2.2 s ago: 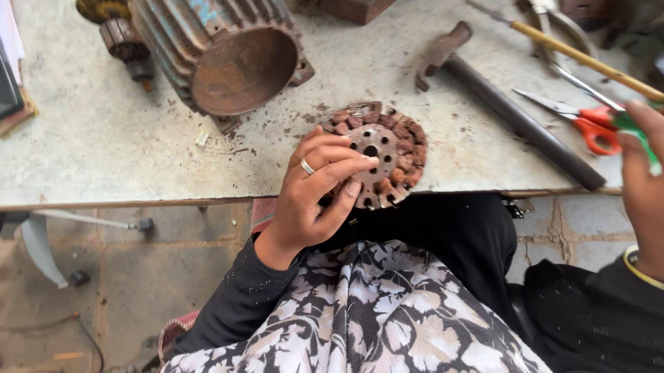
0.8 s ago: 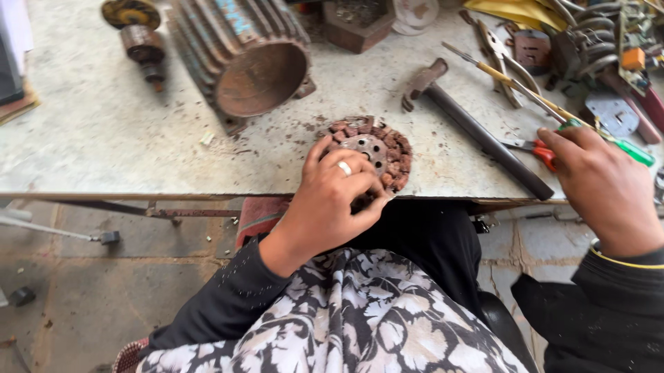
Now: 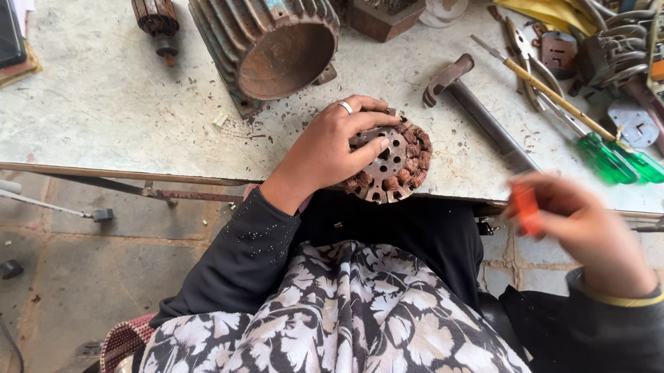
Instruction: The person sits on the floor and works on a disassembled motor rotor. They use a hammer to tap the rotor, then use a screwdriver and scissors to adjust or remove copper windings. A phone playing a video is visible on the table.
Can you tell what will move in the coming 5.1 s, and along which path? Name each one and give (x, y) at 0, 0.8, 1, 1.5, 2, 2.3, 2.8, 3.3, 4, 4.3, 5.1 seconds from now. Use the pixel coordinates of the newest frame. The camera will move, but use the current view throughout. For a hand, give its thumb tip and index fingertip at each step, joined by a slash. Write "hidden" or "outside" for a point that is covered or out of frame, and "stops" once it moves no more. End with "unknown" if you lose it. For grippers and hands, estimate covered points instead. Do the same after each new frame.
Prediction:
orange-handled scissors: (525, 203) (459, 226) (454, 226) (417, 223) (409, 228) (425, 231) (424, 226) (415, 224) (447, 243) (438, 239) (408, 255)
round motor core with copper windings: (384, 154) (379, 157) (378, 156) (374, 156) (371, 158) (367, 165) (363, 162) (362, 158) (365, 161) (367, 161) (372, 163)
left hand: (384, 143)/(393, 121) (381, 147)/(386, 123) (378, 146)/(390, 120) (374, 142)/(386, 115) (371, 150)/(381, 122) (368, 156)/(374, 129) (364, 153)/(370, 125) (364, 148)/(369, 121) (365, 151)/(370, 122) (366, 151)/(371, 122) (365, 285)/(362, 247)
right hand: (526, 219)/(513, 186) (484, 260)/(450, 211) (469, 261)/(436, 208) (424, 249)/(409, 200) (416, 245)/(407, 206) (429, 260)/(420, 213) (427, 256)/(436, 227) (415, 241)/(422, 213) (449, 278)/(471, 221) (437, 281)/(460, 230) (427, 290)/(390, 248)

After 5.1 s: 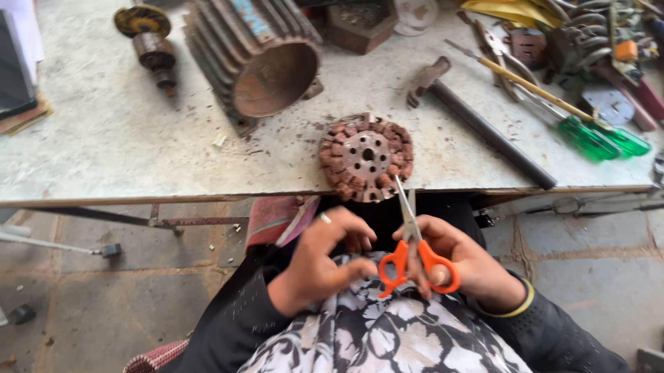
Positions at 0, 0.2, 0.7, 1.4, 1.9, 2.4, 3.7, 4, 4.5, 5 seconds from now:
orange-handled scissors: (414, 242) (400, 251) (377, 232) (407, 240) (424, 236) (425, 232) (391, 232) (402, 235) (412, 230) (418, 223)
left hand: (376, 271)/(369, 237) (395, 282)/(385, 263) (371, 253)/(377, 256) (396, 274)/(395, 270) (395, 271)/(398, 267) (391, 264)/(396, 254) (375, 285)/(372, 269) (396, 296)/(394, 278) (394, 284)/(390, 269) (392, 274)/(390, 263)
right hand: (435, 270)/(396, 239) (415, 287)/(395, 243) (458, 249)/(439, 249) (418, 262)/(420, 229) (438, 255)/(442, 227) (441, 249)/(439, 230) (421, 241)/(417, 222) (426, 241)/(422, 226) (431, 234)/(428, 219) (437, 228)/(434, 213)

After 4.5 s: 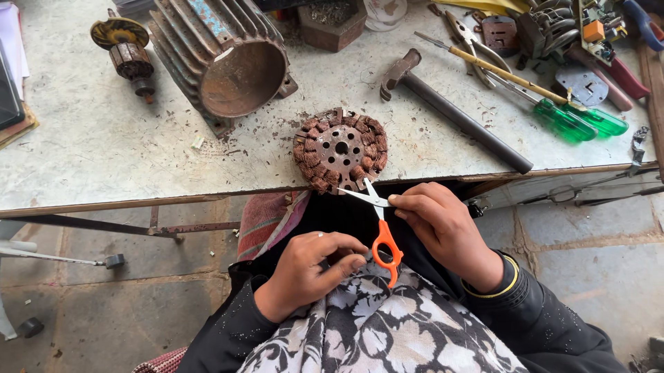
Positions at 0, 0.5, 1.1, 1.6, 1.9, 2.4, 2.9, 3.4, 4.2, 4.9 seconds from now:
orange-handled scissors: (381, 212) (385, 205) (381, 208) (375, 210) (375, 209) (376, 207) (376, 209) (365, 204) (357, 209) (378, 208)
left hand: (363, 264)/(360, 250) (361, 255)/(360, 245) (359, 250)/(360, 242) (357, 248)/(358, 241) (363, 262)/(363, 244) (369, 257)/(372, 242) (370, 247)/(378, 242) (356, 237)/(363, 238) (343, 242)/(344, 243) (337, 225)/(340, 223)
right hand: (400, 215)/(395, 200) (404, 208)/(399, 194) (398, 209)/(391, 194) (397, 211)/(387, 194) (396, 213)/(386, 196) (396, 210)/(386, 193) (399, 208)/(391, 195) (394, 206)/(384, 191) (382, 222)/(379, 194) (370, 272)/(373, 227)

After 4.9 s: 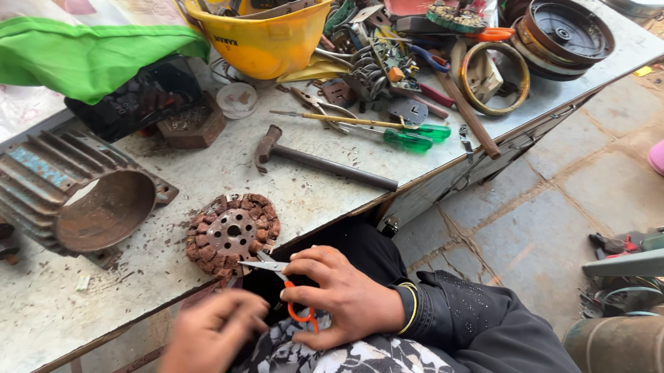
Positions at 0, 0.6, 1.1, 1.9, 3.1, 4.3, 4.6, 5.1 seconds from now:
orange-handled scissors: (284, 277) (289, 272) (288, 267) (286, 265) (282, 257) (277, 240) stops
round motor core with copper windings: (233, 233) (246, 227) (249, 227) (245, 226) (223, 227) (225, 214) stops
left hand: (257, 307)/(263, 303) (241, 204)/(240, 187) (243, 206)/(244, 192) (236, 204)/(237, 193) (255, 254)/(249, 239) (258, 245)/(252, 227) stops
right hand: (299, 342)/(284, 298) (301, 316)/(284, 290) (311, 290)/(283, 281) (294, 284)/(272, 277) (160, 86)/(172, 74) (161, 61)/(176, 67) (161, 70)/(172, 67) (166, 60)/(178, 68)

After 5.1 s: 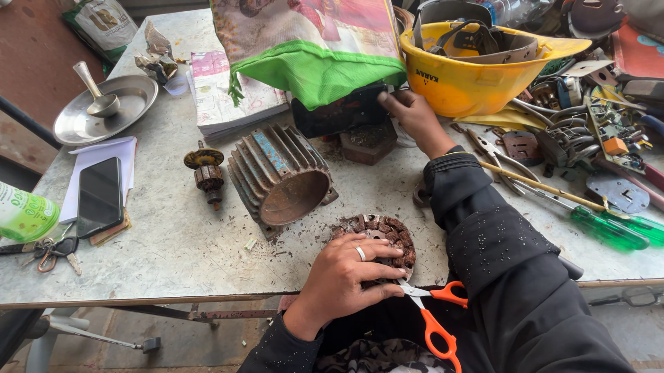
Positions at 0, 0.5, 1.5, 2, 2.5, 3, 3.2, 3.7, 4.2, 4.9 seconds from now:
right hand: (371, 92)/(374, 100) (365, 103)/(370, 98) (362, 109)/(369, 107) (385, 85)/(394, 84) (353, 136)/(351, 128) (351, 146)/(348, 138) (360, 122)/(356, 117) (381, 88)/(385, 76) (361, 113)/(356, 103) (358, 117)/(344, 108)

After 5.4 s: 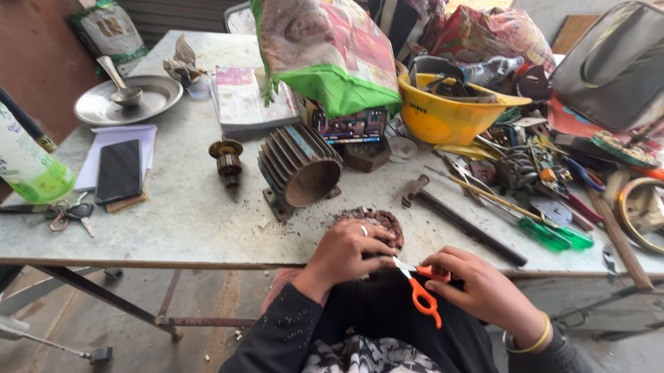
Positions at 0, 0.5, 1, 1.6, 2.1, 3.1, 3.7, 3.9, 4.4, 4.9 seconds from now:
orange-handled scissors: (413, 276) (418, 287) (416, 291) (412, 288) (412, 285) (402, 287) (403, 286) (399, 289) (407, 280) (407, 281)
round motor core with copper windings: (369, 234) (374, 246) (376, 251) (371, 247) stops
left hand: (391, 263)/(393, 252) (396, 273)/(395, 263) (397, 252)/(396, 238) (380, 225)/(384, 217) stops
right hand: (429, 284)/(424, 265) (429, 313)/(430, 278) (421, 316)/(424, 284) (414, 314)/(422, 288) (424, 295)/(406, 299) (399, 314)/(425, 301) (402, 308)/(406, 297) (395, 302)/(393, 304) (423, 278)/(398, 296) (424, 281)/(394, 298)

